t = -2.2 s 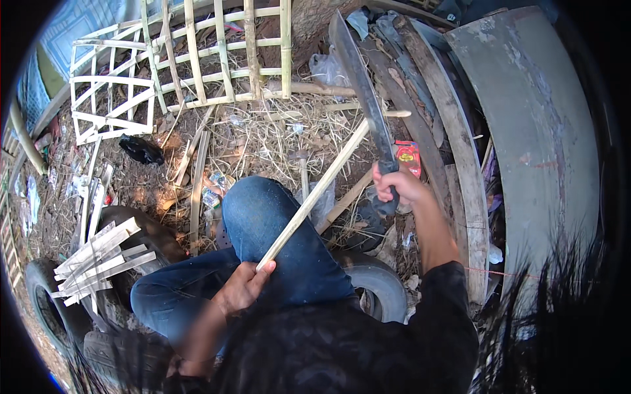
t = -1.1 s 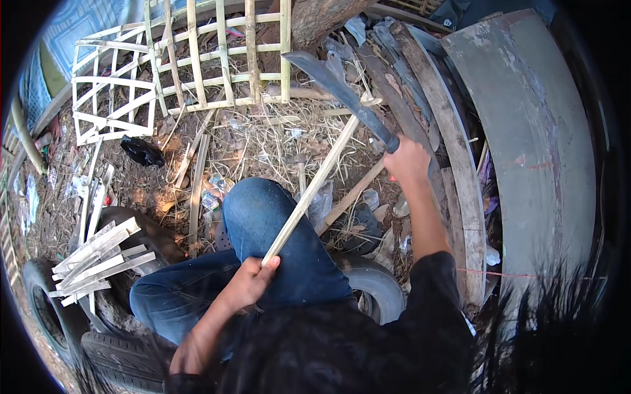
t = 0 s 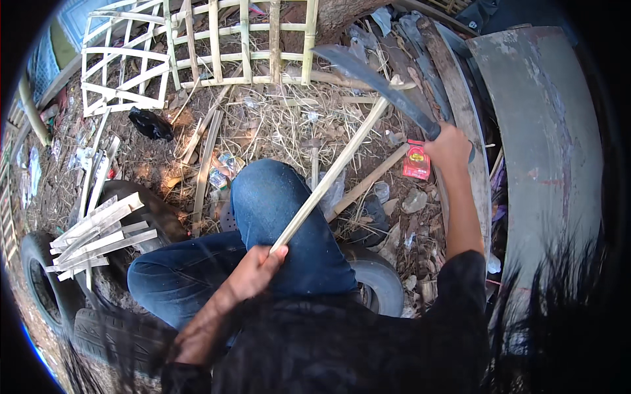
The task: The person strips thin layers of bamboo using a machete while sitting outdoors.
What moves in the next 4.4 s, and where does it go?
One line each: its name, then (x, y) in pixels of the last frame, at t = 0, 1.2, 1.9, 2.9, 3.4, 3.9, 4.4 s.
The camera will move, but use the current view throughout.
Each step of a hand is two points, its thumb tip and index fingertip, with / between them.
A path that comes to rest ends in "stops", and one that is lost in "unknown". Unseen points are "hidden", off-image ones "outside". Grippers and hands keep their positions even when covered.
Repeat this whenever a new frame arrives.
machete with dark handle: (386, 91) (290, 194) (391, 77) (379, 92) (389, 101) (376, 120) (383, 93)
long pale bamboo strip: (333, 172) (316, 177) (315, 175) (332, 168) (335, 168) (333, 170) (322, 175)
left hand: (287, 247)/(273, 272) (274, 247)/(258, 268) (270, 236)/(261, 265) (279, 240)/(273, 271) (285, 241)/(279, 269) (282, 238)/(277, 266) (277, 239)/(270, 266)
right hand: (426, 150)/(430, 140) (355, 206)/(358, 189) (441, 147)/(448, 140) (430, 136)/(434, 131) (435, 145)/(438, 137) (429, 147)/(433, 140) (423, 142)/(427, 137)

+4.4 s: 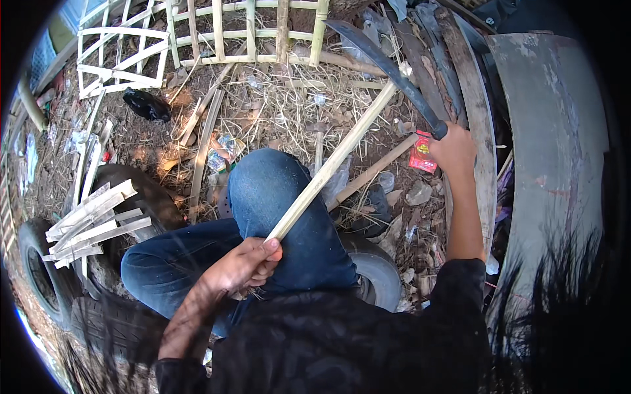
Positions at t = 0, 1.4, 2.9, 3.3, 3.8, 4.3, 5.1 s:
machete with dark handle: (399, 83) (364, 129) (339, 99) (339, 97) (338, 97) (333, 97) (466, 116)
long pale bamboo strip: (329, 169) (152, 137) (123, 79) (136, 70) (149, 53) (200, 46) (336, 181)
left hand: (277, 237)/(268, 265) (188, 174)/(198, 183) (162, 178)/(155, 177) (167, 179)/(155, 174) (171, 181)/(155, 177) (178, 179)/(162, 175) (258, 235)/(257, 224)
right hand: (438, 140)/(442, 135) (370, 178)/(372, 176) (363, 178)/(367, 176) (364, 177)/(370, 178) (362, 177)/(369, 177) (360, 176)/(366, 177) (362, 178)/(374, 189)

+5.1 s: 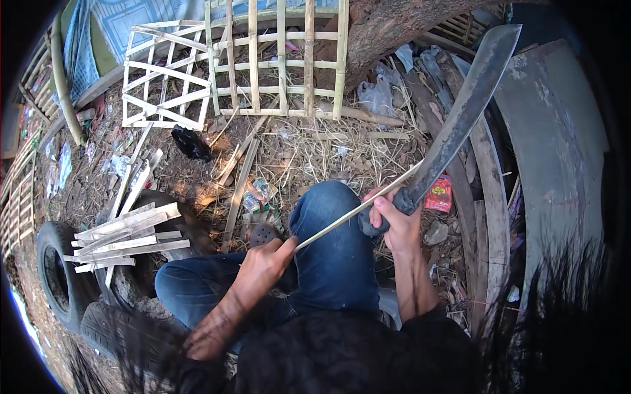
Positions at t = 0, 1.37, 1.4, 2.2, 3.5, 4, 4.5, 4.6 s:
machete with dark handle: (451, 140) (413, 194) (412, 196) (394, 204) (369, 200) (422, 182) (446, 192) (446, 192)
long pale bamboo strip: (357, 210) (347, 221) (345, 223) (347, 226) (357, 215) (366, 223) (363, 228) (365, 229)
left hand: (291, 257)/(291, 246) (275, 253)/(259, 255) (275, 253)/(259, 255) (270, 253)/(257, 254) (305, 247)/(282, 255) (296, 262)/(285, 252) (280, 263)/(272, 257) (280, 264)/(272, 258)
right hand: (377, 199)/(387, 209) (399, 266)/(399, 266) (399, 267)/(399, 267) (396, 283)/(396, 279) (380, 280)/(380, 277) (399, 259)/(400, 252) (429, 255)/(428, 252) (428, 256)/(427, 253)

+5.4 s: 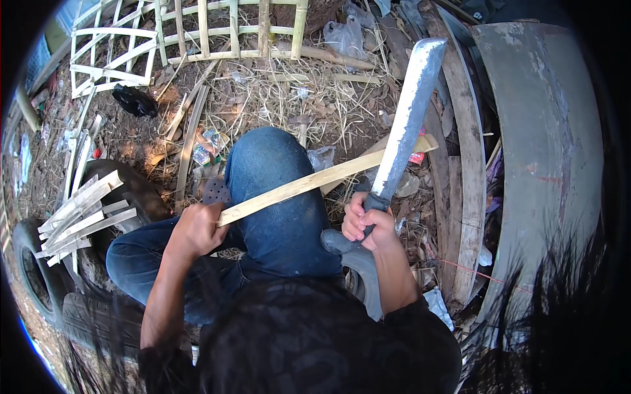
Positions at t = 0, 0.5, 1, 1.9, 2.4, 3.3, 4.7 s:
machete with dark handle: (399, 145) (385, 153) (386, 155) (328, 164) (341, 160) (298, 167) (148, 170)
long pale bamboo strip: (320, 178) (323, 174) (322, 176) (318, 188) (314, 183) (294, 169) (27, 167)
left hand: (225, 222)/(217, 218) (229, 221)/(224, 219) (230, 221)/(224, 216) (231, 219)/(224, 213) (242, 217)/(236, 216) (243, 228)/(214, 190) unknown
right hand: (363, 220)/(364, 214) (354, 233)/(353, 228) (361, 243)/(361, 237) (337, 259)/(338, 252) (334, 255)/(333, 248) (318, 256)/(317, 251) (216, 234)/(219, 230)

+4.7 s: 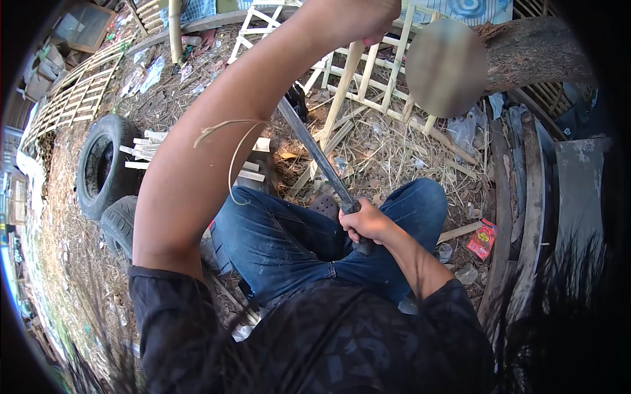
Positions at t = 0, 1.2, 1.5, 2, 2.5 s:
machete with dark handle: (315, 153) (324, 145) (326, 148) (452, 134) (467, 172)
long pale bamboo strip: (344, 84) (280, 32) (213, 69) (298, 144) (359, 161)
right hand: (340, 223)/(343, 222) (359, 209)/(360, 206) (371, 231)/(376, 228) (382, 185)/(382, 189) (427, 163)/(429, 169)

